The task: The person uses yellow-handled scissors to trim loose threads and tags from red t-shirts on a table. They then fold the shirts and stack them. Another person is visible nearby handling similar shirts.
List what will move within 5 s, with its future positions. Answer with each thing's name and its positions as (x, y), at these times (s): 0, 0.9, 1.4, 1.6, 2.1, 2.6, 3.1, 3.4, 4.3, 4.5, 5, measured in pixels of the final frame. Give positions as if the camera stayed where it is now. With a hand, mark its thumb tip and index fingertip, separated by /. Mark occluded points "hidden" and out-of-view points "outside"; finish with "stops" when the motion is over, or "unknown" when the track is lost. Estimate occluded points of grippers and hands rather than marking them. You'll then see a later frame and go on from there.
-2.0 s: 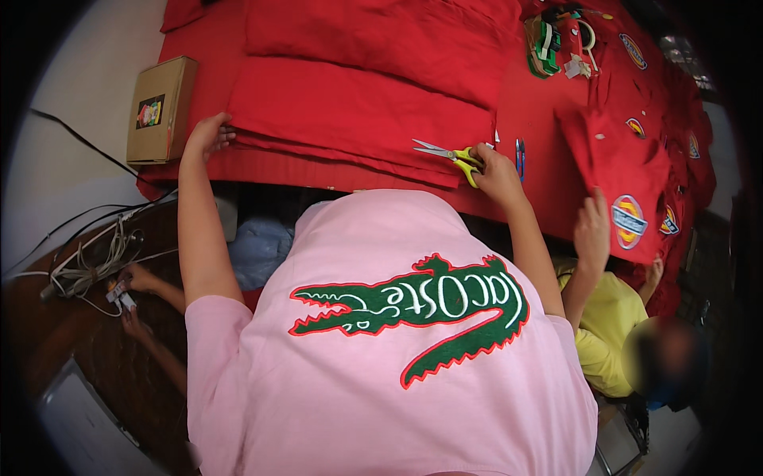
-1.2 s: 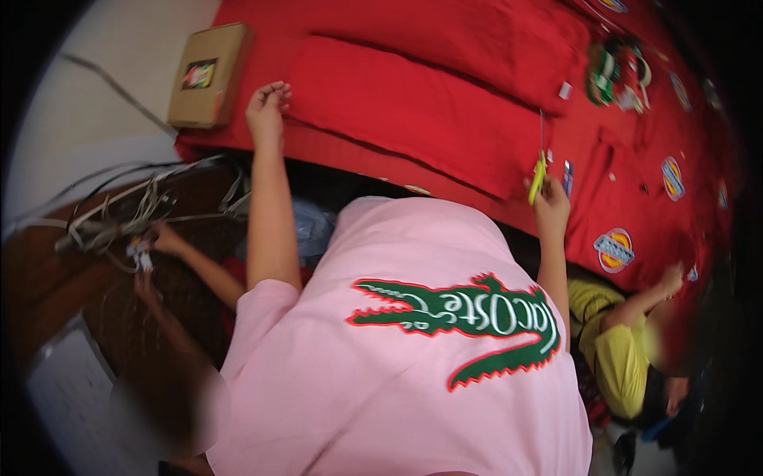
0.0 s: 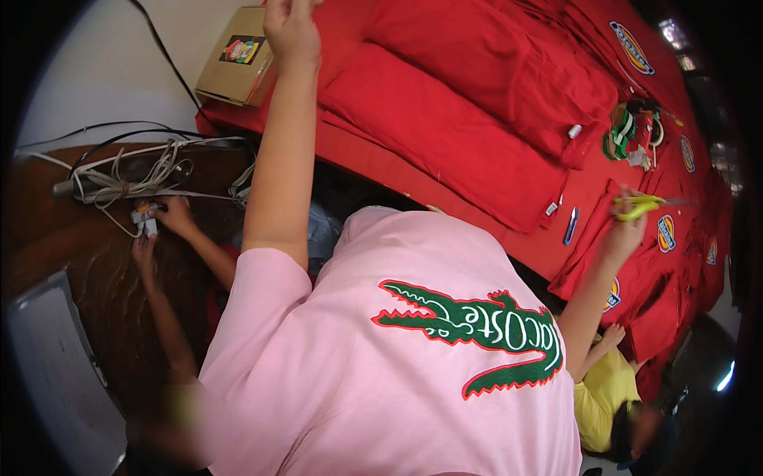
yellow-handled scissors: (645, 203) (554, 226) (641, 185) (654, 193) (535, 207) (594, 185) (579, 220) (552, 211) (536, 197) (524, 193) (559, 206)
left hand: outside (322, 92)/(314, 89) outside outside (326, 94)/(326, 94) (335, 42)/(339, 52) (301, 78)/(305, 77) (304, 102)/(310, 100) (376, 143)/(380, 122) (375, 143)/(380, 121) (340, 100)/(330, 94)
right hand: (625, 196)/(631, 191) (536, 236)/(543, 232) (621, 179)/(623, 172) (629, 180)/(633, 173) (520, 219)/(528, 217) (576, 192)/(579, 191) (559, 224)/(565, 225) (536, 214)/(545, 215) (525, 207)/(534, 203) (519, 208)/(530, 204) (542, 215)/(550, 215)

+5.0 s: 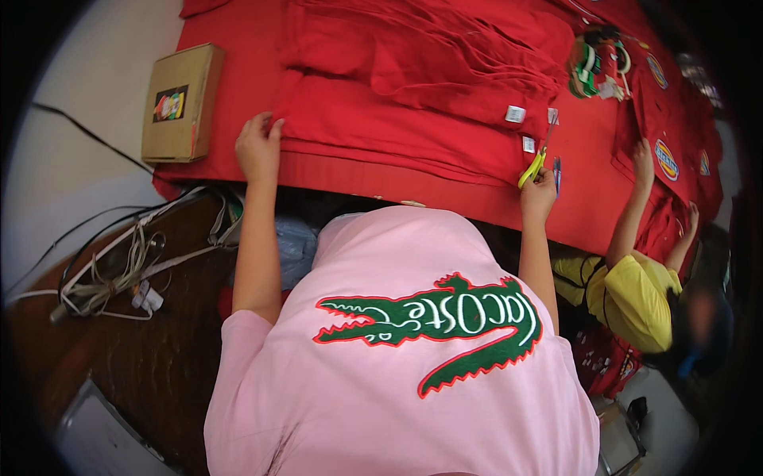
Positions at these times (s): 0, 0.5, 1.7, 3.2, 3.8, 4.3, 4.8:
yellow-handled scissors: (539, 158) (602, 129) (566, 155) (533, 161) (503, 144) (503, 142) (490, 146)
stack of red t-shirts: (417, 86) (423, 70) (411, 78) (431, 82) (445, 83) (448, 86) (451, 86)
left hand: (281, 120)/(270, 118) (241, 50)/(254, 44) (257, 118)/(258, 111) (431, 157)/(432, 151) (458, 146)/(442, 134) (457, 148)/(443, 127) (464, 148)/(438, 117)
right hand: (524, 172)/(532, 169) (578, 120)/(579, 119) (548, 155)/(550, 154) (541, 184)/(538, 181) (523, 159)/(523, 145) (521, 158)/(519, 145) (513, 161)/(511, 144)

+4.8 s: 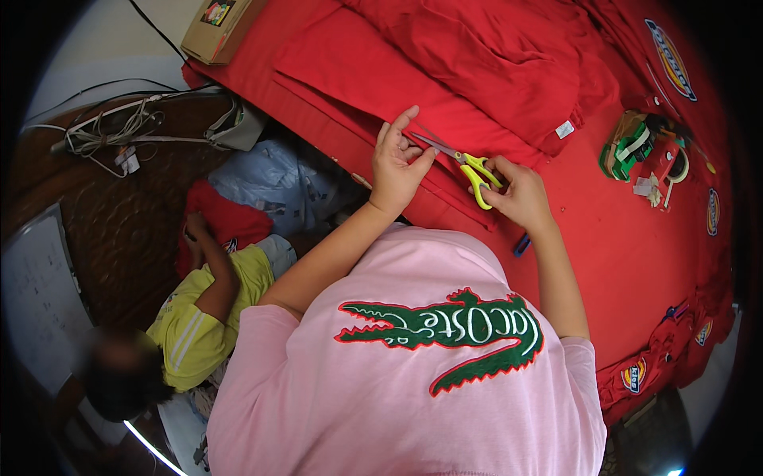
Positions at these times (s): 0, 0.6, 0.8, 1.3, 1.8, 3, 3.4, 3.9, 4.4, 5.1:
yellow-handled scissors: (467, 164) (497, 152) (480, 166) (466, 156) (508, 169) (607, 190) (527, 217) (520, 210) (540, 231) (524, 207)
stack of red t-shirts: (444, 83) (440, 82) (441, 76) (430, 73) (429, 69) (409, 59) (432, 72) (432, 74) (441, 73) (444, 77)
left hand: (433, 151)/(417, 109) (426, 141)/(409, 106) (425, 137)/(410, 105) (422, 137)/(406, 99) (419, 147)/(409, 117) outside (286, 53)/(286, 47) (286, 55)/(280, 54) (282, 58)/(277, 57) (453, 190)/(458, 184)
right hand: (483, 191)/(493, 173) (497, 180)/(502, 176) (490, 191)/(499, 179) (479, 180)/(490, 166) (494, 190)/(508, 180) (590, 179)/(603, 180) (508, 226)/(519, 225) (500, 222)/(511, 221) (519, 233)/(526, 231) (500, 216)/(509, 209)

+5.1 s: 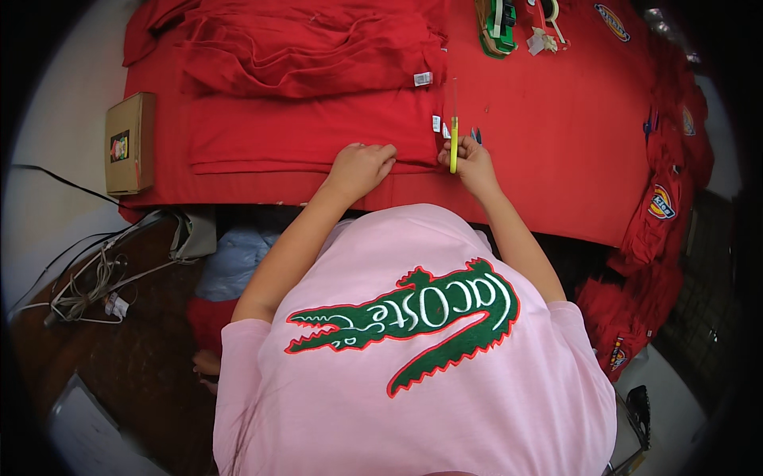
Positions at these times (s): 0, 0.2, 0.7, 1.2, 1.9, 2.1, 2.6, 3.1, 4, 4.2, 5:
yellow-handled scissors: (454, 133) (468, 114) (451, 115) (440, 132) (439, 126) (439, 125) (465, 113) (465, 98) (451, 1) (413, 11) (456, 114)
left hand: (388, 162)/(388, 155) (391, 146)/(394, 142) (381, 112)/(376, 103) (393, 115)/(386, 108) (392, 112)/(384, 107) (393, 112)/(383, 107) (392, 111)/(383, 108) (354, 121)/(371, 129) (241, 9)/outside (245, 12)/outside (202, 173)/(199, 171)
right hand: (441, 155)/(445, 144) (442, 142)/(445, 134) (437, 137)/(447, 134) (438, 156)/(455, 144) (443, 145)/(454, 135) (444, 145)/(454, 137) (446, 127)/(454, 135) (439, 127)/(448, 114) (419, 5)/outside (397, 22)/(416, 3) (450, 127)/(450, 126)

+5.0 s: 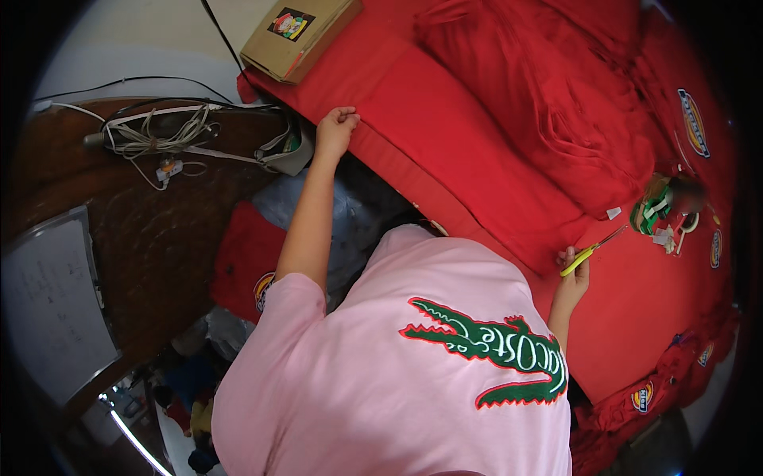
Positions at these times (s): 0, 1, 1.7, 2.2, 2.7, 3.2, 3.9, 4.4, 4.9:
yellow-handled scissors: (587, 253) (590, 283) stops
stack of red t-shirts: (513, 137) (507, 132) (531, 93) (535, 102) (506, 127) (504, 126) (508, 135) (477, 160) (428, 186)
left hand: (353, 115)/(351, 110) (365, 105)/(372, 94) outside (518, 45)/(521, 28) (440, 127)/(447, 117) (395, 136)/(393, 100) (441, 84)/(431, 80) (361, 211)/(374, 200) (318, 277)/(320, 273)
right hand: (572, 251)/(570, 249) (539, 271)/(545, 259) (637, 178)/(643, 167) (588, 133)/(614, 120) (548, 208)/(547, 212) (490, 242)/(504, 240) (561, 192)/(565, 197) (496, 252)/(519, 248) (427, 311)/(431, 301)

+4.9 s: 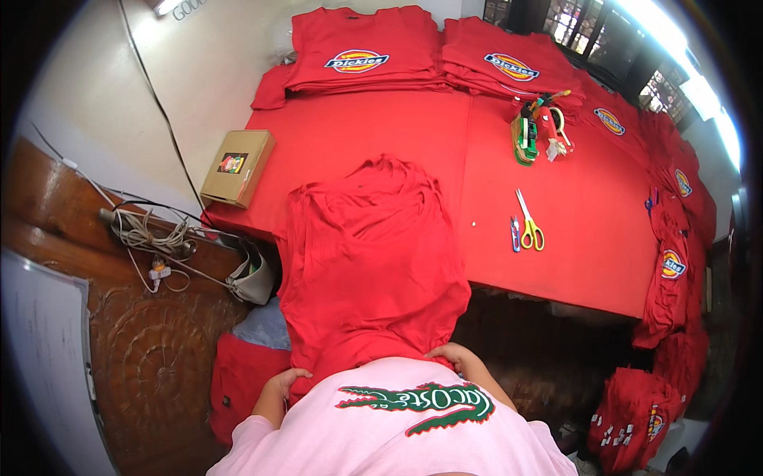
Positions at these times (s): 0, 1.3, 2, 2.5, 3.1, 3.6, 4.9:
stack of red t-shirts: (372, 268) (378, 326) (393, 84) (394, 193) stops
left hand: (311, 376)/(314, 382) (248, 344)/(257, 317) (172, 79)/(194, 67) (305, 264)/(304, 256) (390, 338)/(392, 326) (440, 343)/(463, 356) (341, 209)/(383, 263)
right hand: (426, 358)/(426, 353) (497, 335)/(492, 301) (613, 82)/(604, 68) (467, 290)/(463, 277) outside (582, 388)/(539, 353) (549, 308)/(553, 308)

